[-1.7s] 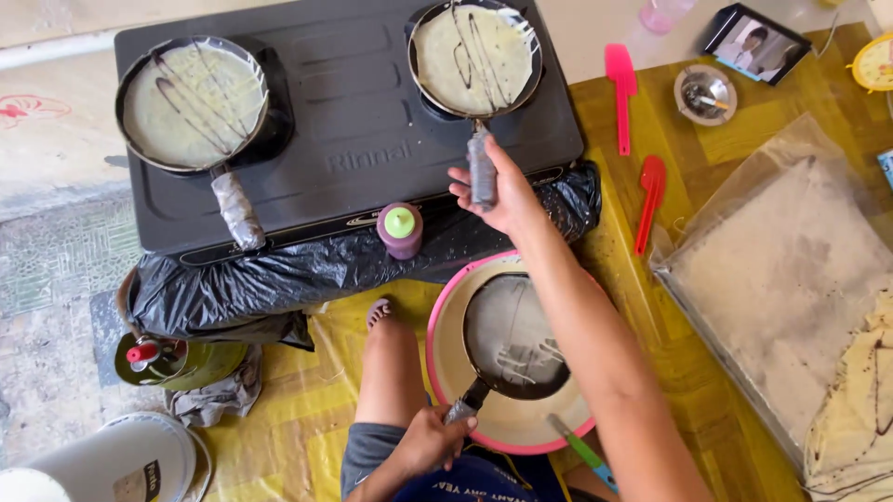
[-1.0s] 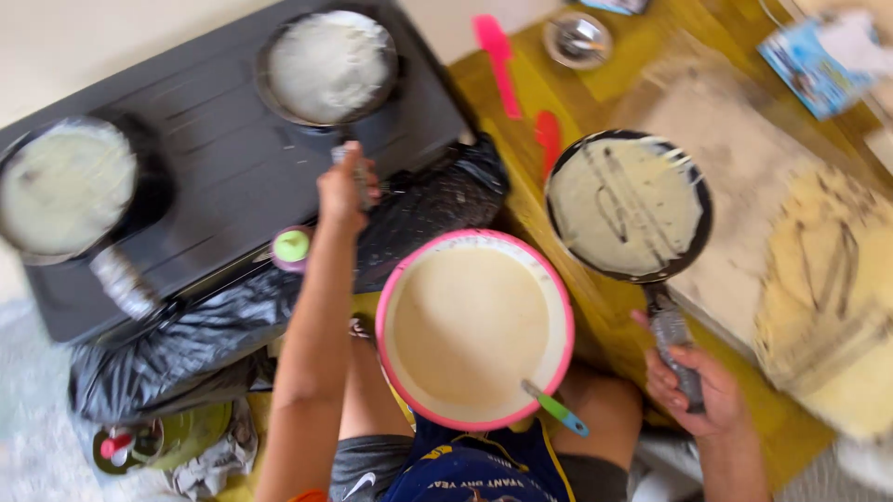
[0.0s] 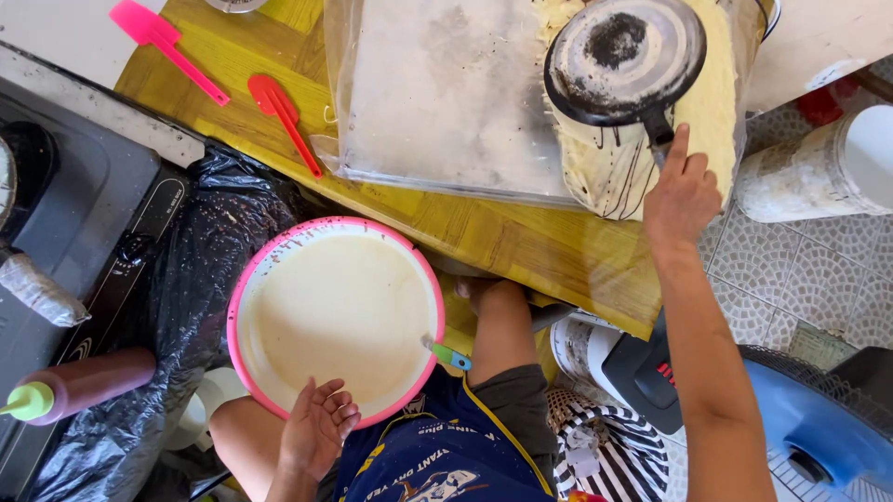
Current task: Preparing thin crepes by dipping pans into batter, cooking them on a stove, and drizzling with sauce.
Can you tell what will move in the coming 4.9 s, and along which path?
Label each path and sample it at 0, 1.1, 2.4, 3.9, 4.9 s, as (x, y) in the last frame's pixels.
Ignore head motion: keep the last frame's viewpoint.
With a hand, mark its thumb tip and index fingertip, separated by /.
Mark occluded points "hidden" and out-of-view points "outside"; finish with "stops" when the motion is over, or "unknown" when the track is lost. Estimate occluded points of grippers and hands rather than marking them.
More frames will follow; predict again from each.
black crepe pan with wrapped handle: (624, 59) outside (171, 405) outside (155, 466)
purple squeeze bottle with green cap: (81, 385) (83, 370) (249, 341) (78, 385) (78, 385)
left hand: (310, 380)/(340, 384) outside outside outside outside
right hand: (680, 183)/(687, 127) (76, 400)/(88, 338) (251, 365)/(243, 290) (278, 475)/(273, 474) (421, 385)/(424, 347)

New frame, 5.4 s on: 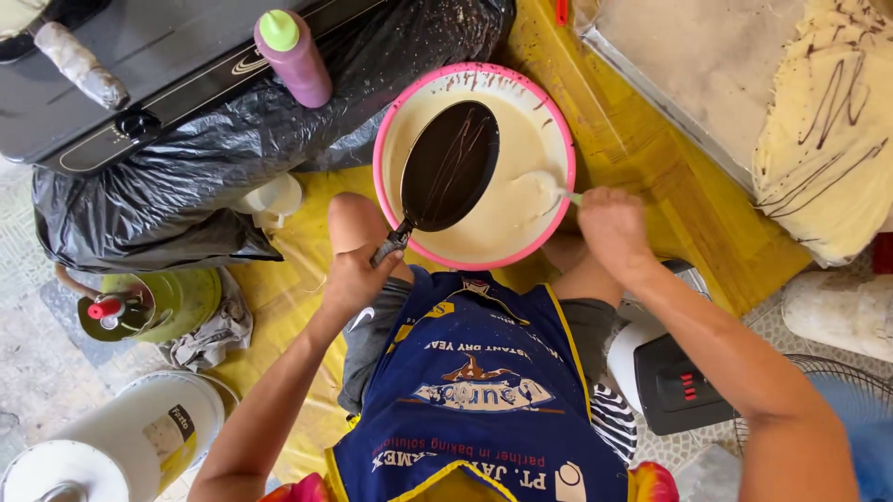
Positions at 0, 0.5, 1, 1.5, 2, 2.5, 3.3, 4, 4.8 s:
black crepe pan with wrapped handle: (449, 166) (448, 137) (435, 110) (442, 90) (501, 136) (536, 152) (577, 116) (552, 102) (451, 121)
ladle with green handle: (561, 192) (566, 192) (551, 128) (546, 122) (560, 140) (608, 126) (617, 176) (642, 173) (552, 190)
left hand: (402, 255)/(376, 270) (406, 208)/(379, 228) (407, 195)/(403, 221) (442, 220)/(448, 233) (461, 191)/(455, 221) (469, 245)/(461, 259) (496, 236)/(474, 248) (483, 218)/(468, 233) (414, 225)/(396, 246)
right hand: (596, 210)/(596, 205) (630, 237)/(636, 209) (624, 202)/(622, 170) (636, 204)/(631, 175) (629, 220)/(634, 184) (660, 216)/(675, 181) (720, 257)/(709, 227) (730, 273)/(729, 244) (598, 234)/(592, 213)

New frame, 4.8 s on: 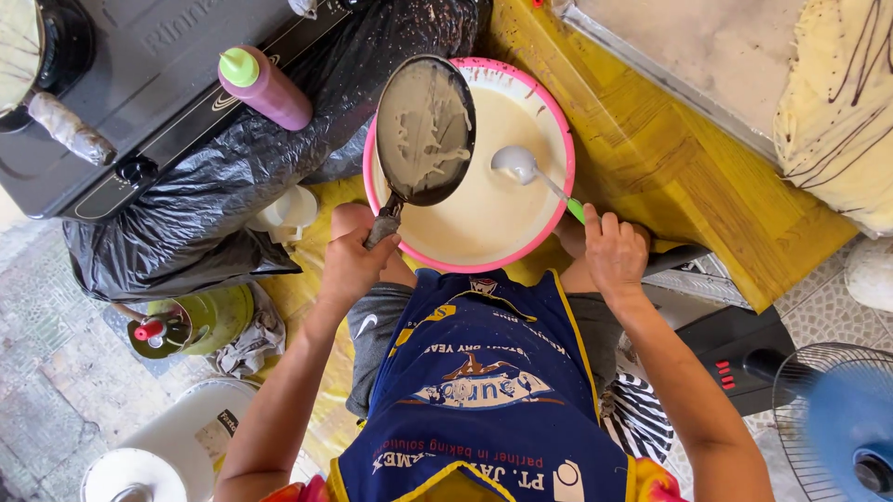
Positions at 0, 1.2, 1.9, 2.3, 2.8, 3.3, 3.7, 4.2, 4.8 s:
black crepe pan with wrapped handle: (424, 130) (427, 132) (473, 157) (451, 145) (432, 162) outside outside hidden hidden
black crepe pan with wrapped handle: (14, 56) (14, 56) (14, 56) (14, 56) outside outside outside outside outside
ladle with green handle: (547, 183) (562, 201) (529, 232) (533, 237) (535, 233) stops
thin crepe with chocolate lines: (13, 53) (13, 53) (13, 53) (13, 53) outside outside outside outside (859, 74)
left hand: (398, 238)/(382, 261) (403, 233)/(377, 239) (408, 240)/(379, 234) (385, 229)/(387, 234) (433, 257)/(426, 279) (82, 123)/(119, 142) (51, 122)/(93, 129) unknown
right hand: (598, 226)/(588, 206) (612, 252)/(618, 226) (565, 264)/(551, 246) (531, 250)/(539, 231) (39, 105)/(72, 143) outside (568, 173)/(525, 148) (831, 199)/(864, 188) (886, 132)/outside

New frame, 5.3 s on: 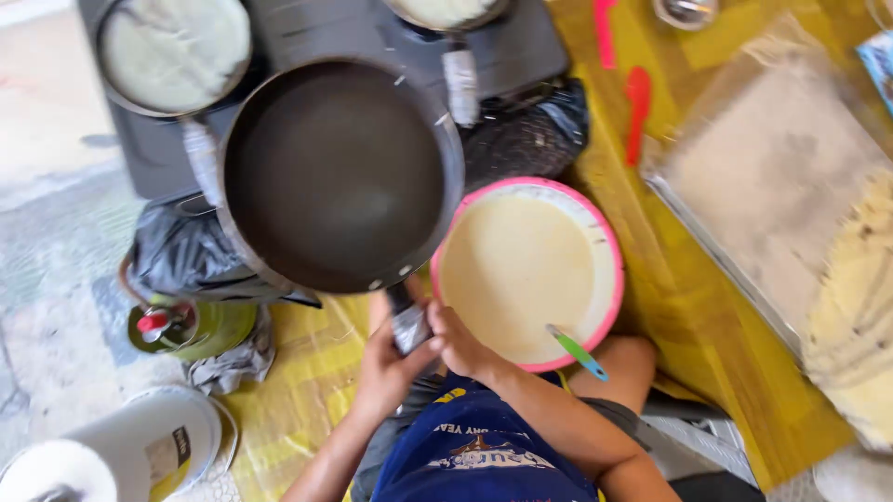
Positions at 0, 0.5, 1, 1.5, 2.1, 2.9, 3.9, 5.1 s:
black crepe pan with wrapped handle: (339, 176) (279, 258) (510, 291) (513, 282) (159, 267) (475, 265) (517, 259) (569, 279)
purple squeeze bottle with green cap: (403, 161) (417, 159) (572, 302) (606, 343) (395, 155) (397, 163) stops
ladle with green handle: (573, 350) (573, 350) (573, 350) (573, 350) (573, 350) (567, 325) (602, 325) (611, 307)
left hand: (439, 344)/(424, 314) (329, 379)/(325, 391) (479, 382)/(470, 381) (483, 376)/(474, 382) (271, 380)/(269, 387) (442, 351)/(420, 368) (468, 319)/(451, 333) (525, 323)/(515, 347)
right hand: (437, 291)/(434, 294) (397, 169)/(438, 132) (551, 330)/(568, 278) (573, 358)/(602, 309) (375, 185)/(414, 133) (589, 332)/(592, 328) (660, 383)/(662, 351) (657, 379)/(665, 350)

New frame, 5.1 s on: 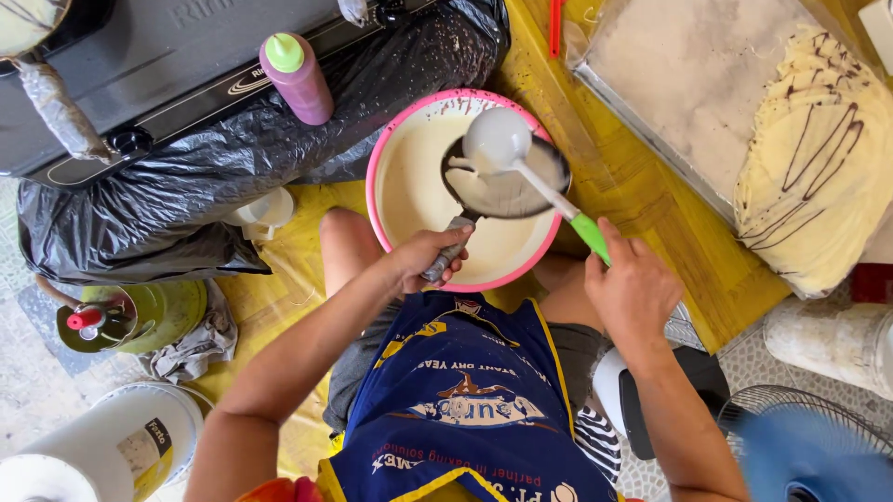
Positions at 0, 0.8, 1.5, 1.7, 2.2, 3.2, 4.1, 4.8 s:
black crepe pan with wrapped handle: hidden hidden hidden hidden hidden outside (749, 156) (877, 136)
black crepe pan with wrapped handle: (505, 176) (544, 203) (457, 182) (478, 192) (471, 191) (474, 84) outside outside
ladle with green handle: (544, 188) (573, 197) (557, 232) (532, 250) (517, 267) (536, 281) stops
thin crepe with chocolate lines: hidden hidden hidden hidden hidden outside (752, 148) (799, 212)
left hand: (469, 230)/(464, 257) (482, 291)/(471, 299) (409, 264)/(381, 263) (407, 262)/(376, 263) (396, 252)/(377, 249) (437, 173)/(429, 195) outside (464, 195)/(484, 228)
right hand: (600, 255)/(604, 224) (616, 264)/(631, 238) (593, 280)/(597, 260) (567, 286)/(559, 268) (535, 284)/(528, 273) outside (734, 291)/(710, 260) (838, 269)/(889, 223)

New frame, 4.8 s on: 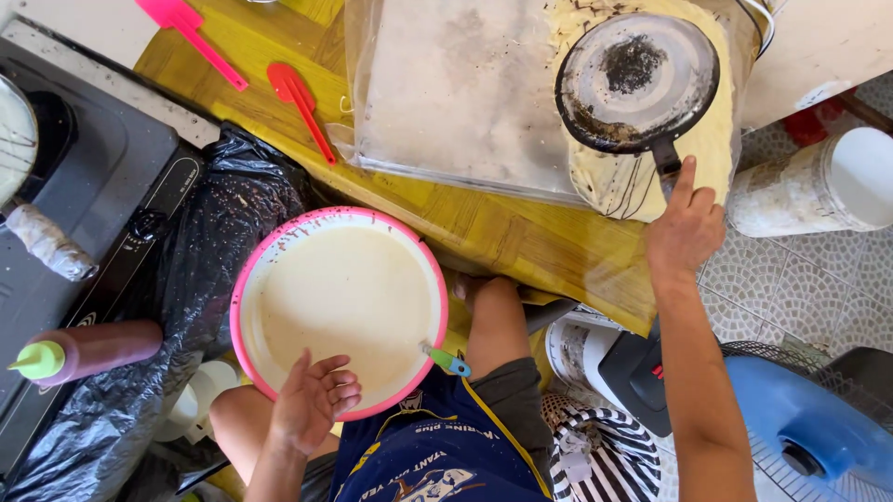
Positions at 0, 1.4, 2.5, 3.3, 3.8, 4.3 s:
black crepe pan with wrapped handle: (638, 82) outside outside outside outside (186, 417)
purple squeeze bottle with green cap: (89, 350) (89, 350) (89, 350) (89, 350) (89, 350) (279, 364)
thin crepe with chocolate lines: (621, 179) (608, 126) (638, 139) (612, 122) stops
left hand: (304, 351)/(347, 361) (574, 82)/(554, 51) (617, 90)/(621, 53) (503, 119)/(488, 108) outside outside
right hand: (686, 211)/(694, 159) (617, 59)/(624, 50) (682, 109)/(689, 86) (636, 151)/(634, 137) (130, 391)/(117, 293) (222, 424)/(227, 334)

